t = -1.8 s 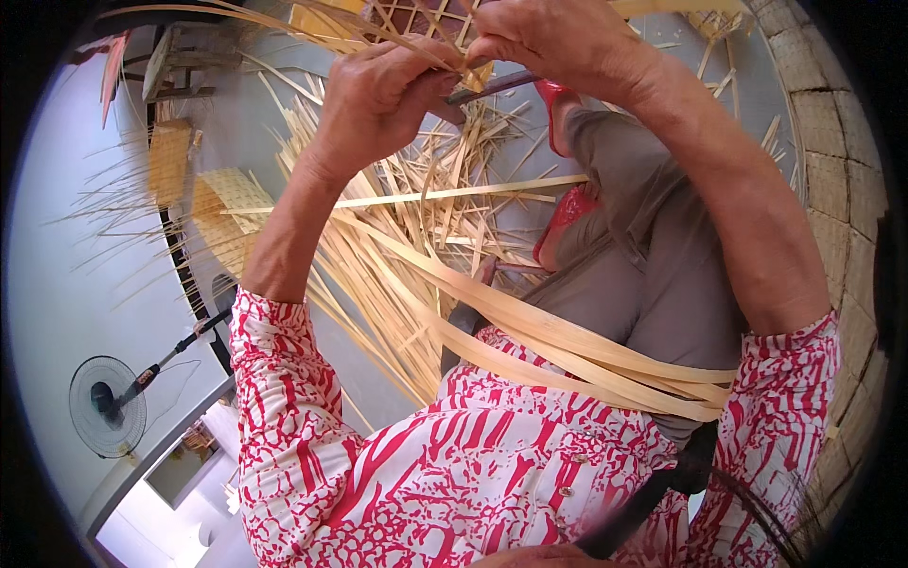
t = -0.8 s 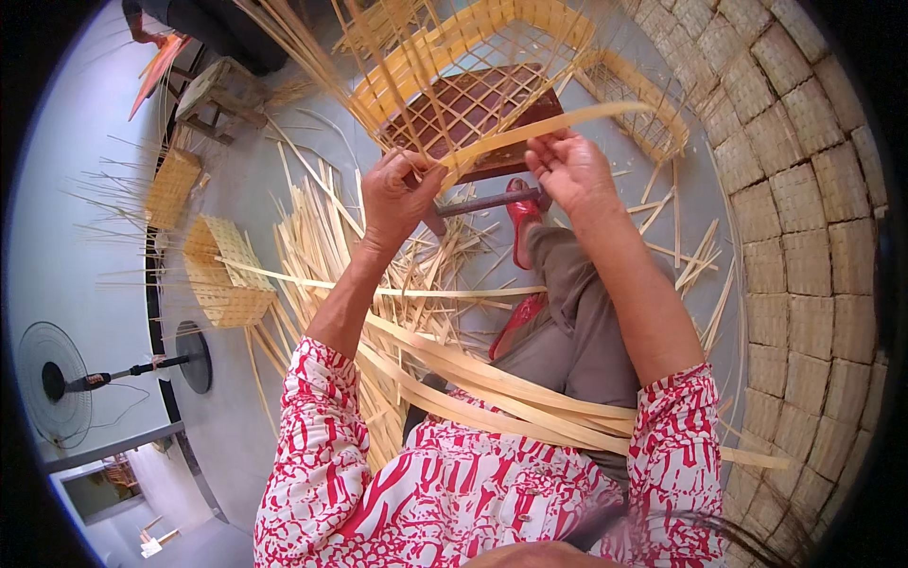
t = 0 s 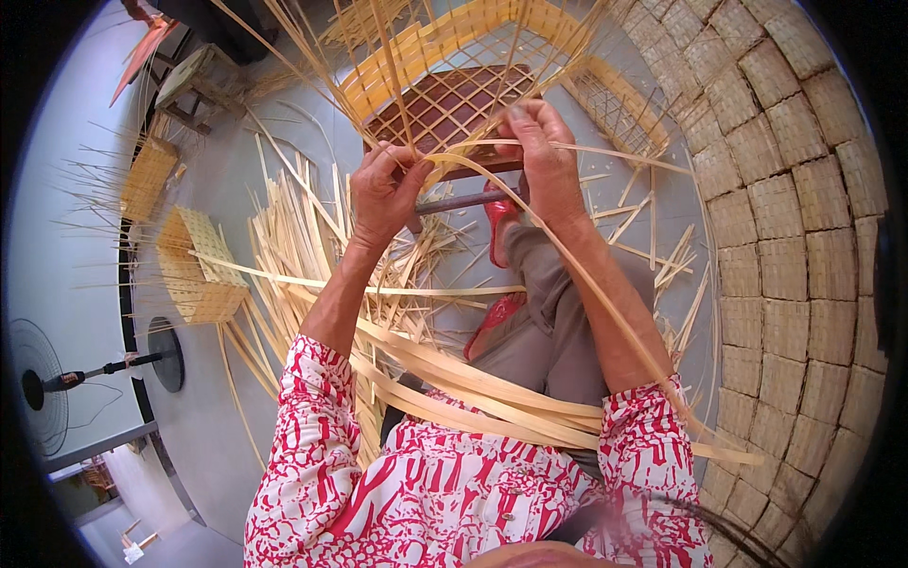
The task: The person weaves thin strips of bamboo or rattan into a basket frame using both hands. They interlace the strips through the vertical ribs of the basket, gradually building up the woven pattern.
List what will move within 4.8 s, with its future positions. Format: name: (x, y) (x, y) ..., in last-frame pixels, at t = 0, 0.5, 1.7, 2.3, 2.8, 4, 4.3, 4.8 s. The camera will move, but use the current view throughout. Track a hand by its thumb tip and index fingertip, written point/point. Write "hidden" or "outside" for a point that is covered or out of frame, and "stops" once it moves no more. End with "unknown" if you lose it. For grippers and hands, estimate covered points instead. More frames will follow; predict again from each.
unfinished woven bamboo basket with upright ribs: (457, 85) (463, 84) (457, 87) (444, 119) (452, 110) (464, 85) (454, 93) (446, 105)
long flat bamboo strip: (589, 284) (606, 277) (550, 85) (567, 149) (594, 156) (587, 111) (553, 116) (602, 129)
left hand: (427, 163)/(417, 161) (430, 160)/(424, 154) (425, 156)/(415, 158) (343, 199)/(336, 185) (461, 150)/(465, 139) (475, 131)/(475, 118) (467, 124)/(461, 113) (442, 144)/(436, 129)
right hand: (505, 112)/(496, 114) (503, 107)/(503, 110) (471, 119)/(482, 94) (534, 129)/(521, 139) (565, 157)/(565, 141) (490, 116)/(491, 111) (521, 149)/(520, 143) (571, 123)/(566, 124)

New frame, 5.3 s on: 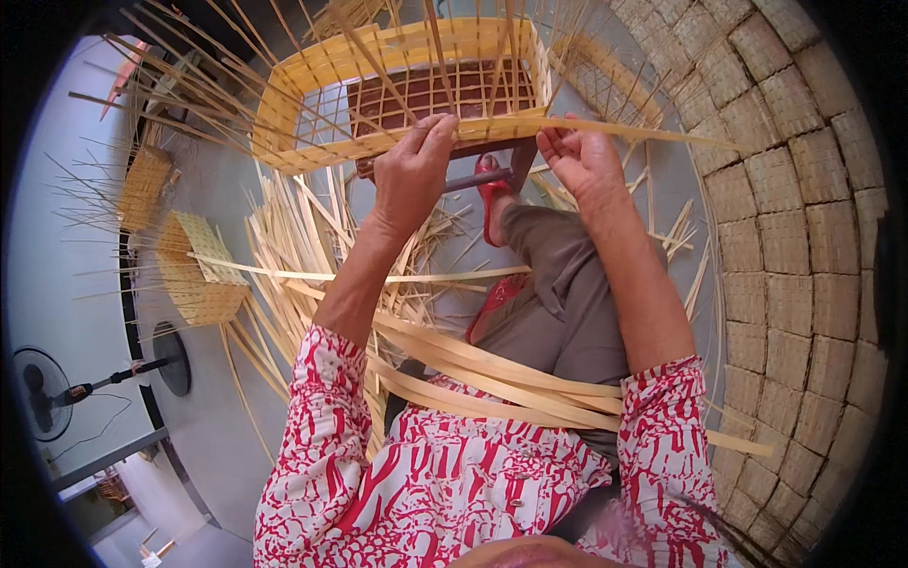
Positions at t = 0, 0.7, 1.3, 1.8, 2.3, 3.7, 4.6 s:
unfinished woven bamboo basket with upright ribs: (404, 97) (398, 85) (402, 85) (415, 81) (406, 78) (394, 87) (395, 115)
long flat bamboo strip: (582, 125) (589, 264) (574, 119) (600, 103) (621, 115) (598, 142) (596, 130)
left hand: (453, 140)/(455, 123) (456, 123)/(455, 111) (452, 104)/(458, 92) (476, 132)/(480, 112) (510, 103)/(505, 94) (431, 129)/(425, 125) (459, 130)/(455, 123)
right hand: (562, 133)/(564, 115) (456, 122)/(451, 84) (470, 137)/(461, 116) (569, 127)/(564, 110) (580, 89)/(572, 93) (489, 128)/(489, 122) (480, 131)/(489, 128)

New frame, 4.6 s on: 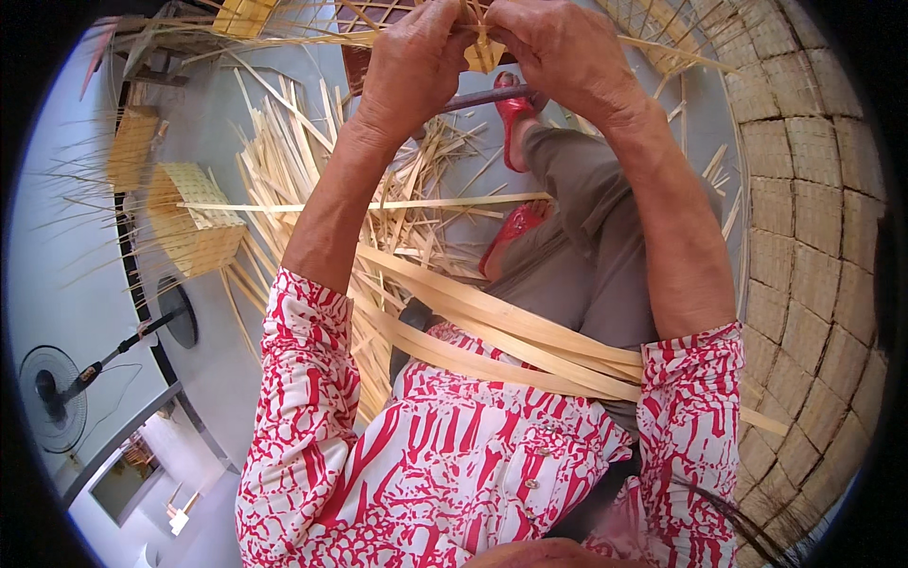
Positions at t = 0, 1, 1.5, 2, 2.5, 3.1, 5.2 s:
unfinished woven bamboo basket with upright ribs: (390, 14) (403, 18) outside outside outside outside (401, 8)
long flat bamboo strip: (653, 47) (611, 0) outside (518, 32) (603, 213) (618, 229) (583, 29)
left hand: (475, 31)/(470, 22) (449, 116)/(439, 93) (415, 65)/(406, 57) (417, 65)/(407, 55) (419, 70)/(413, 55) (410, 72)/(407, 58) (365, 76)/(332, 50)
right hand: (503, 32)/(514, 30) (467, 93)/(505, 67) (473, 28)/(486, 17) outside/(501, 2) (450, 27)/(444, 45) (478, 9)/(476, 20) (524, 32)/(523, 26)

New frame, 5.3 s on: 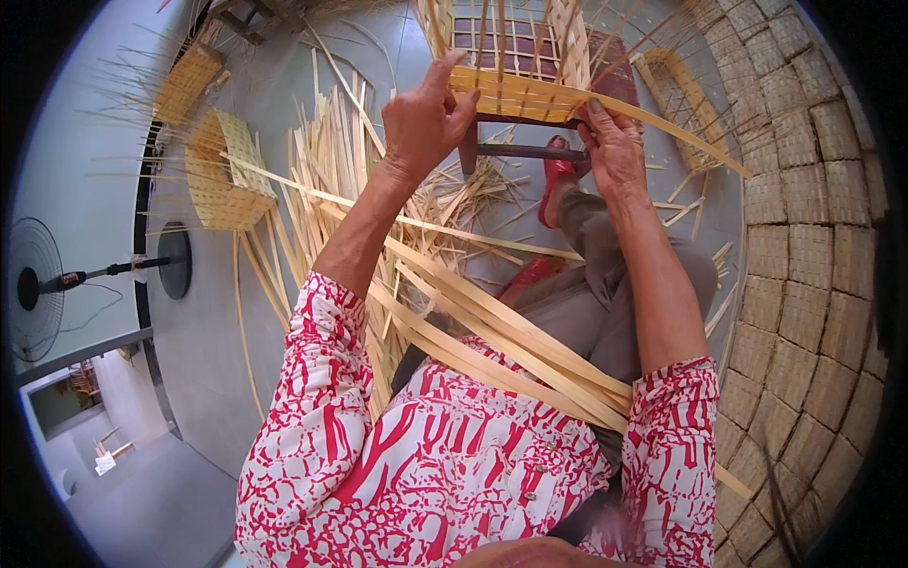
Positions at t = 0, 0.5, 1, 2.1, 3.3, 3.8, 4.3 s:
unfinished woven bamboo basket with upright ribs: (508, 50) (510, 59) (503, 50) (515, 11) (509, 18) (484, 27) (486, 34)
long flat bamboo strip: (641, 116) (639, 115) (636, 114) (669, 201) (680, 96) (650, 124) (654, 68)
left hand: (470, 94)/(460, 58) (458, 85)/(450, 78) (461, 89)/(449, 73) (550, 89)/(553, 80) (551, 67)/(555, 65) (500, 86)/(500, 55) (503, 77)/(498, 71)
right hand: (592, 101)/(593, 96) (588, 107)/(585, 98) (586, 103)/(585, 99) (613, 87)/(594, 78) (596, 85)/(611, 62) (538, 94)/(550, 94) (533, 71)/(547, 70)

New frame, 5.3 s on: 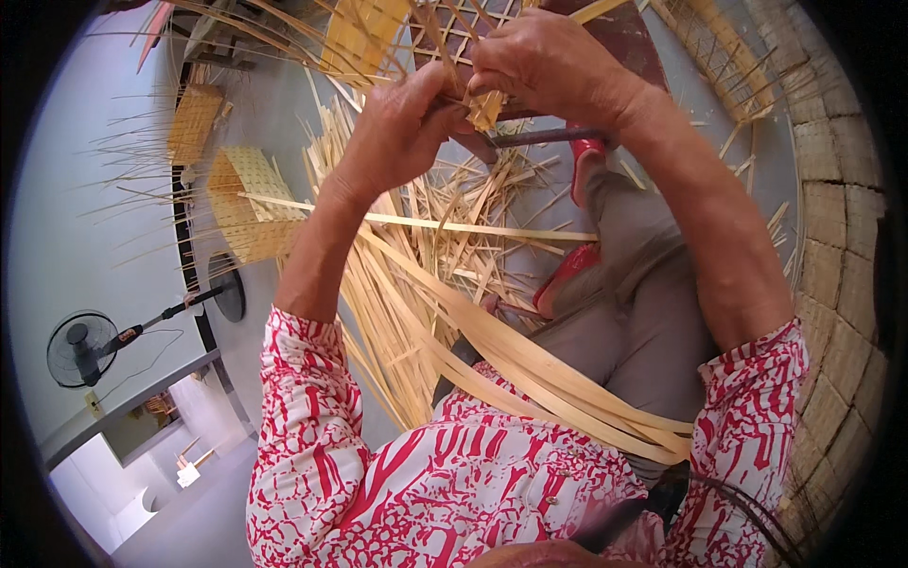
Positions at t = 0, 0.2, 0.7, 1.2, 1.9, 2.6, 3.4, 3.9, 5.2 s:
unfinished woven bamboo basket with upright ribs: (433, 35) (432, 19) outside outside outside (455, 18) (478, 11) (482, 16) outside
long flat bamboo strip: (589, 13) (588, 4) (580, 10) (620, 199) (507, 46) (500, 30) (504, 41) (504, 30) (552, 58)
left hand: (462, 106)/(453, 94) (467, 107)/(452, 92) (450, 96)/(440, 96) (457, 97)/(452, 88) (449, 87)/(447, 85) (412, 94)/(409, 91) (372, 101)/(308, 83) (348, 80)/(324, 68) (474, 48)/(473, 40)
right hand: (481, 77)/(493, 71) (469, 78)/(487, 65) (556, 24)/(531, 32) (457, 94)/(449, 85) (543, 17)/(524, 31) (512, 41)/(518, 37) (555, 20)/(548, 25) (540, 13)/(532, 13) (510, 22)/outside

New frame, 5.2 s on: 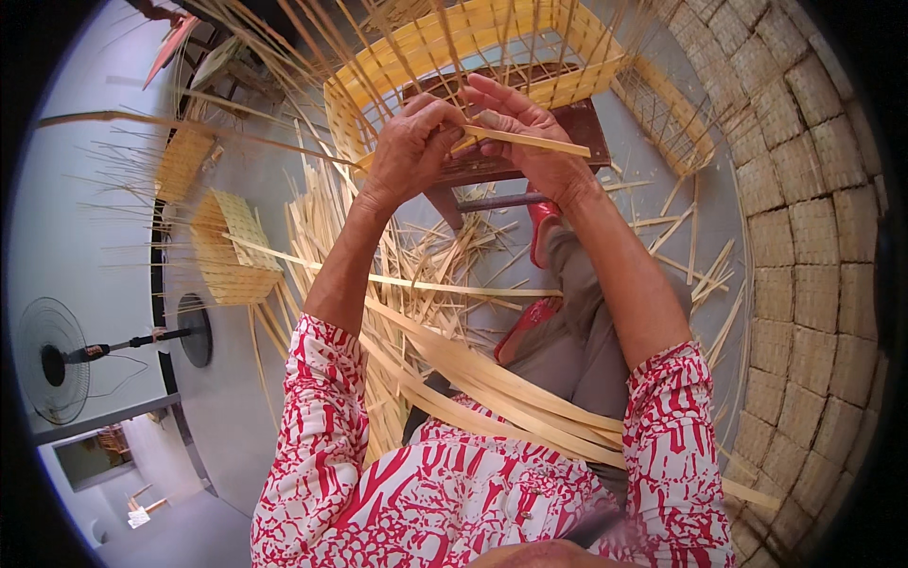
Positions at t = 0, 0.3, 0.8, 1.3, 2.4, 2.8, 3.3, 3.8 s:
unfinished woven bamboo basket with upright ribs: (468, 78) (468, 74) (468, 79) (473, 102) (448, 81) (457, 82) (454, 91) (471, 102)
long flat bamboo strip: (518, 139) (518, 135) (471, 125) (490, 128) (516, 116) (517, 79) (526, 89) (529, 102)
left hand: (458, 129)/(458, 122) (465, 119)/(463, 112) (465, 116)/(461, 109) (436, 135)/(429, 124) (493, 117)/(492, 112) (495, 87)/(489, 84) (489, 100)/(497, 96) (488, 107)/(499, 93)
right hand: (489, 111)/(473, 88) (499, 102)/(492, 107) (495, 108)/(489, 98) (524, 109)/(517, 118) (506, 106)/(503, 65) (527, 94)/(524, 95) (564, 76)/(574, 65) (548, 86)/(561, 75)

